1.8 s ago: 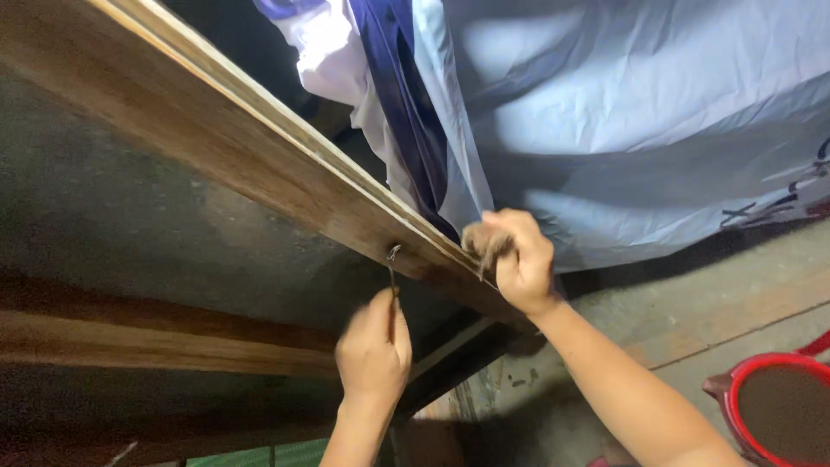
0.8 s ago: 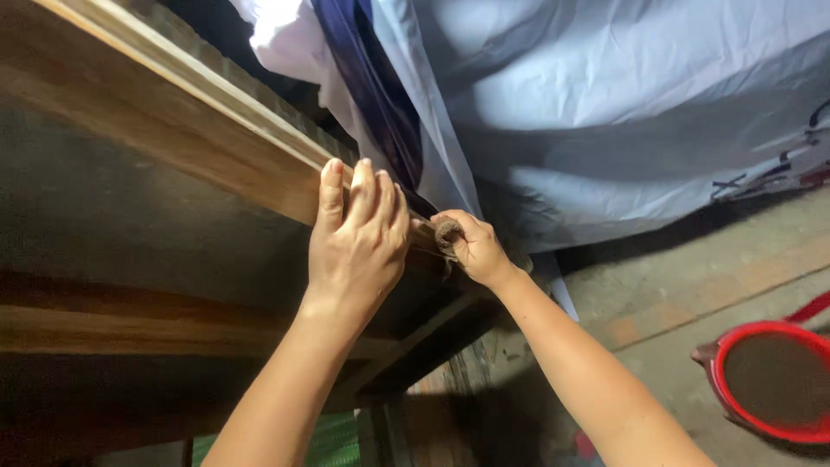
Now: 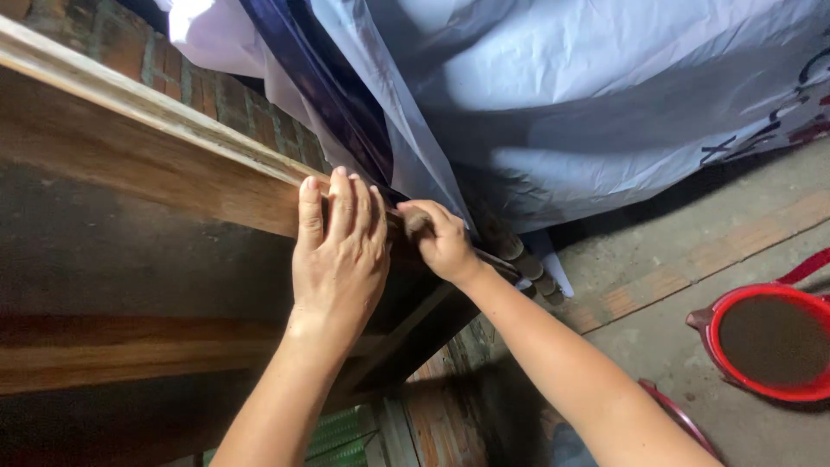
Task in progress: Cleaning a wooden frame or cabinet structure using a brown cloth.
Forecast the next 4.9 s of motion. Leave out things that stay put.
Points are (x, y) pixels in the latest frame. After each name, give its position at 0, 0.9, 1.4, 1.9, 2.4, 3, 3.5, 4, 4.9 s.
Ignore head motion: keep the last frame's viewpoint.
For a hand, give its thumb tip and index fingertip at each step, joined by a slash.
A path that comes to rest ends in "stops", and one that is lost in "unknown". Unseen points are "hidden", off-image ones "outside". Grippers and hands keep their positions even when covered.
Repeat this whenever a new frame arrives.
brown cloth: (416, 223) (486, 245) (519, 286) (499, 272) (513, 229) (354, 232) outside outside outside
wood-framed door with metal panels: (182, 285) (298, 289) (309, 311) (307, 329) (242, 314) outside outside stops
left hand: (382, 239)/(369, 185) (482, 273)/(483, 232) (502, 300)/(502, 269) (513, 298)/(508, 278) (391, 227)/(401, 175) (191, 181)/(157, 132) unknown
right hand: (420, 225)/(405, 205) (488, 256)/(485, 227) (525, 287)/(522, 276) (507, 277)/(505, 266) (535, 241)/(527, 215) (345, 239)/(345, 203) outside outside unknown

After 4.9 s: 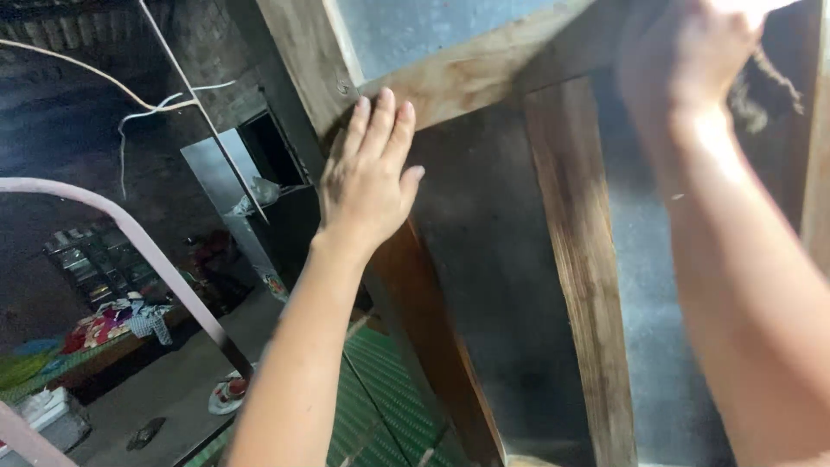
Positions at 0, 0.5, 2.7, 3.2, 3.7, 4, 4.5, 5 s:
brown cloth: (750, 88) (442, 117) hidden (551, 295) (495, 349) (428, 296) (365, 57) (400, 173)
left hand: (420, 167)/(403, 99) (411, 170)/(403, 109) (420, 181)/(408, 113) (494, 299)/(474, 235) (444, 340)/(456, 333) (370, 262)/(399, 246) (343, 27)/(313, 4) (411, 182)/(404, 166)
right hand: (658, 2)/outside (403, 43)/(399, 34) unknown

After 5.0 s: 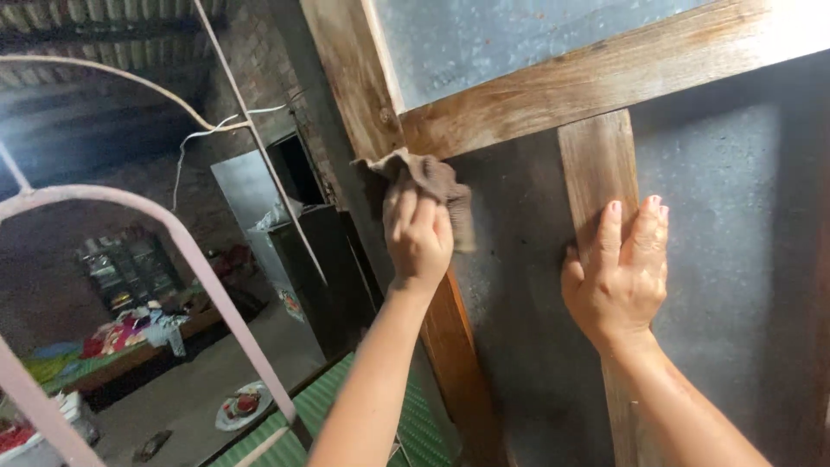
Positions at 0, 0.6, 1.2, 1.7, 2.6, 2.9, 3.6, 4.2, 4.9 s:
brown cloth: (425, 184) (598, 31) (692, 18) (368, 3) (380, 140) outside (451, 100) outside (420, 119)
left hand: (435, 194)/(429, 178) (648, 72)/(656, 55) (707, 59)/(722, 46) outside (371, 129)/(372, 112) outside (439, 78)/(422, 101) outside (410, 96)/(409, 97)
right hand: (575, 251)/(615, 203) (567, 241)/(603, 201) (574, 249)/(607, 204) (564, 257)/(595, 213) (569, 264)/(603, 215) (561, 265)/(594, 219) (575, 263)/(601, 217) (571, 257)/(599, 216) (577, 259)/(607, 213)

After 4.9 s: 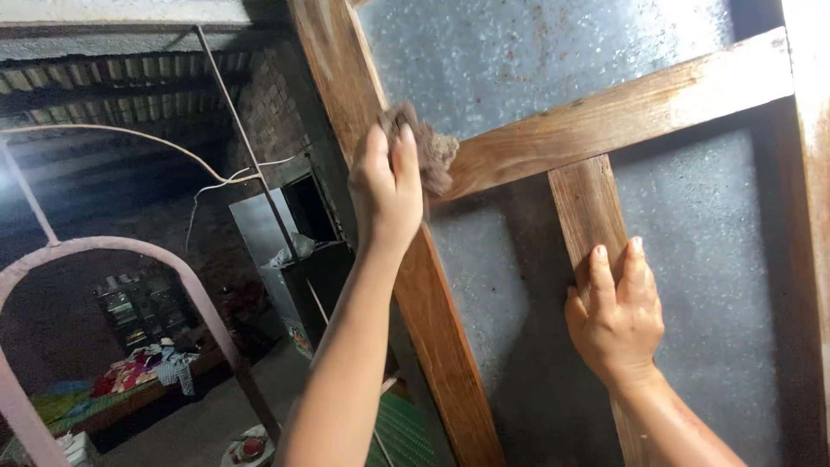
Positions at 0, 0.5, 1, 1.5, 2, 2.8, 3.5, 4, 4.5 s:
brown cloth: (421, 153) (528, 242) (660, 54) (402, 118) hidden hidden hidden (655, 48) (532, 80)
left hand: (413, 132)/(413, 133) (456, 188)/(441, 172) (425, 180)/(421, 140) (412, 187)/(415, 146) (436, 204)/(412, 147) (423, 198)/(410, 147) (426, 202)/(406, 145) stops
right hand: (572, 291)/(600, 247) (526, 234)/(537, 196) (566, 60)/(592, 58) (426, 107)/(408, 107) (472, 49)/(451, 44) unknown

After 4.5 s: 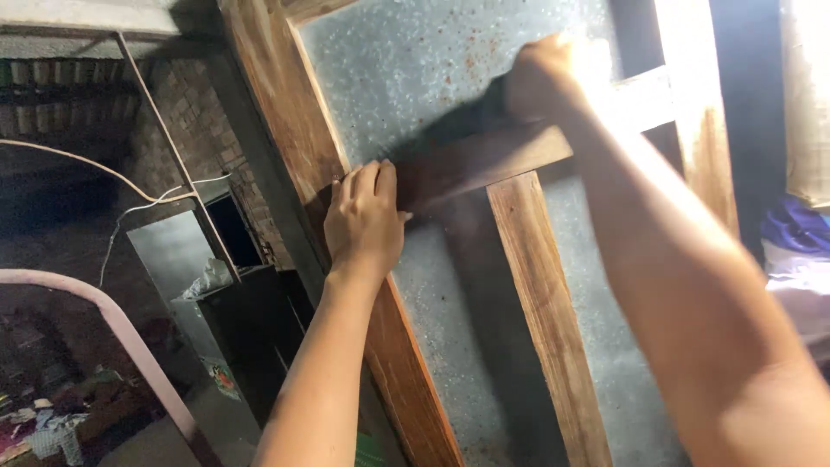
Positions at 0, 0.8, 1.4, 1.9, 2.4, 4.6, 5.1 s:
brown cloth: (499, 99) (651, 140) hidden hidden hidden hidden (422, 173)
left hand: (402, 212)/(384, 162) (407, 216)/(387, 160) (411, 214)/(392, 162) (410, 208)/(390, 160) (410, 229)/(399, 186) (376, 292)/(342, 246) (373, 281)/(342, 249)
right hand: (453, 114)/(450, 109) (650, 66)/(645, 60) (584, 69)/(616, 50) unknown

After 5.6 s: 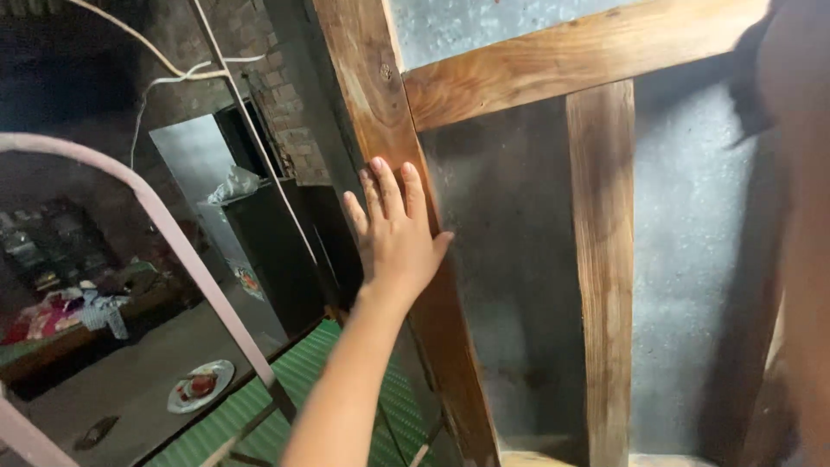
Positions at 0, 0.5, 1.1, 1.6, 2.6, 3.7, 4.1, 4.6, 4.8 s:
brown cloth: (759, 84) (371, 5) (426, 157) outside (388, 246) (422, 305) (431, 369) (422, 303) (432, 363)
left hand: (445, 232)/(403, 164) (379, 216)/(378, 176) (485, 209)/(436, 138) outside (405, 244)/(400, 213) (441, 320)/(443, 293) (448, 370)/(447, 352) (445, 310)/(448, 293) (455, 371)/(456, 355)
right hand: (730, 104)/(724, 66) (373, 70)/(355, 26) (432, 148)/(410, 102) (476, 153)/(505, 58) (498, 133)/(544, 50) (547, 406)/(593, 375) (563, 406)/(598, 374) (564, 413)/(599, 383) (561, 415)/(592, 385)

